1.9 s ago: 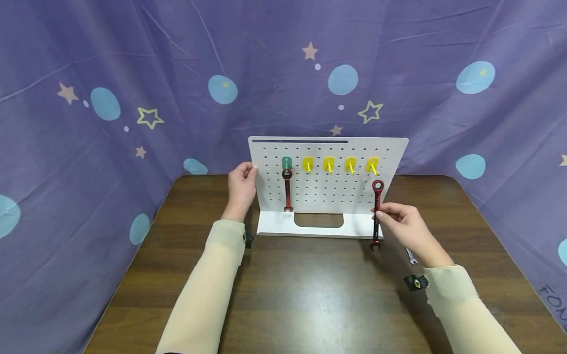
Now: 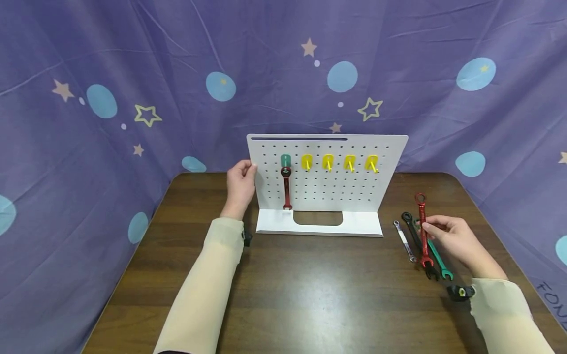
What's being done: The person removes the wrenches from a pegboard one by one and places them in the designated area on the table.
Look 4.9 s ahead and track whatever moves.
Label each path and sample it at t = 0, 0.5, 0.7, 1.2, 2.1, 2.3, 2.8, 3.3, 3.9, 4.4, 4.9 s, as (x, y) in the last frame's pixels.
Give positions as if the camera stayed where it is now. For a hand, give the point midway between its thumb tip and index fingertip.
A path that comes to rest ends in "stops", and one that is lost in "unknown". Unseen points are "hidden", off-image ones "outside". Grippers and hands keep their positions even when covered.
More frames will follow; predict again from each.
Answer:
red ratchet wrench: (423, 230) (437, 237) (440, 238) (446, 242) (448, 248) stops
right hand: (415, 224) (428, 230) (432, 233) (437, 238) (437, 244) (438, 246) (439, 247) (438, 240) (430, 217) (404, 213) (374, 210)

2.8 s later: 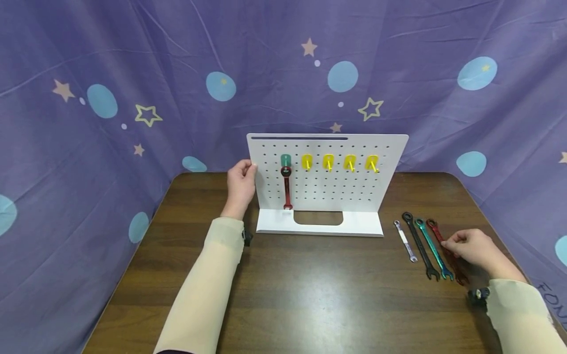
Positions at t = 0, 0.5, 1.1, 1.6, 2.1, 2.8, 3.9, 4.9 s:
right hand: (439, 247) (439, 240) (431, 217) (404, 213) (374, 210) (348, 206) (307, 200) (288, 189)

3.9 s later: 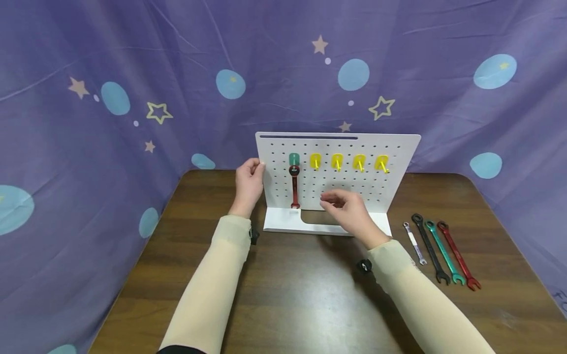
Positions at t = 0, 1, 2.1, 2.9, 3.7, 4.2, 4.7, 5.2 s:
red ratchet wrench: (294, 187) (294, 187) (296, 191) (298, 197) (296, 200) (296, 199) (296, 200) (305, 202)
right hand: (314, 200) (296, 188) (288, 191) (290, 196) (288, 199) (287, 198) (288, 199) (298, 201)

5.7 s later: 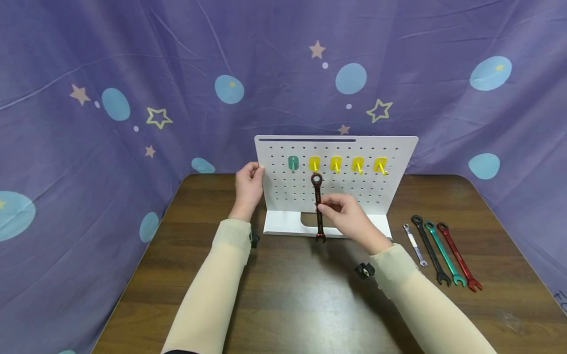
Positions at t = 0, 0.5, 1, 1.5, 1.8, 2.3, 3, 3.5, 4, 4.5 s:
red ratchet wrench: (319, 207) (334, 211) (348, 213) (361, 216) (365, 216) (375, 219) (391, 221) (401, 224) (416, 226) (430, 230)
right hand: (311, 207) (326, 208) (341, 211) (354, 213) (357, 214) (368, 217) (383, 217) (394, 219) (410, 222) (423, 224)

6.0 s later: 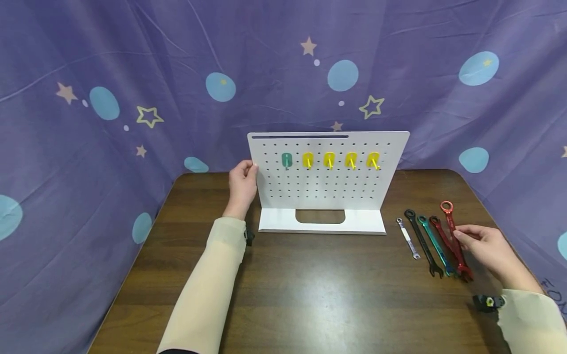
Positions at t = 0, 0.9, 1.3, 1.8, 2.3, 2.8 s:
red ratchet wrench: (455, 237) (466, 247) (464, 248) stops
right hand: (448, 231) (457, 240) (455, 241) (456, 243) (459, 243) (455, 236)

